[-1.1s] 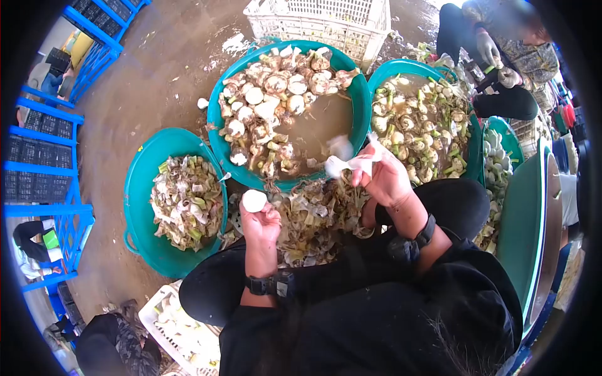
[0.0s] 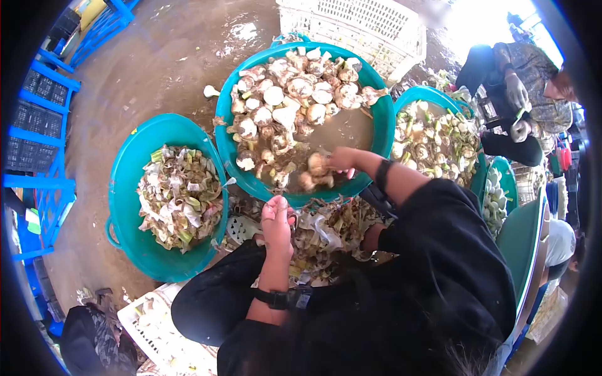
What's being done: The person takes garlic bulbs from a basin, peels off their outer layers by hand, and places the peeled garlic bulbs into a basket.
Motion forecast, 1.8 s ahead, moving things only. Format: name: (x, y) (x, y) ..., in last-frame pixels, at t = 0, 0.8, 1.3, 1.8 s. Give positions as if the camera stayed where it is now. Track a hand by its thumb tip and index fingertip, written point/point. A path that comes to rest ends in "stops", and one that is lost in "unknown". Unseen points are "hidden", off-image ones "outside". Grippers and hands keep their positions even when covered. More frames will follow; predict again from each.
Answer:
garlic bulb with stalk: (319, 164) (308, 223) (307, 221) (329, 230)
left hand: (281, 197)/(281, 195) (299, 205)/(304, 203) (298, 207)/(303, 204) (330, 244)/(332, 221)
right hand: (329, 164)/(335, 169) (322, 214)/(325, 224) (316, 219)/(320, 226) (336, 207)/(333, 217)

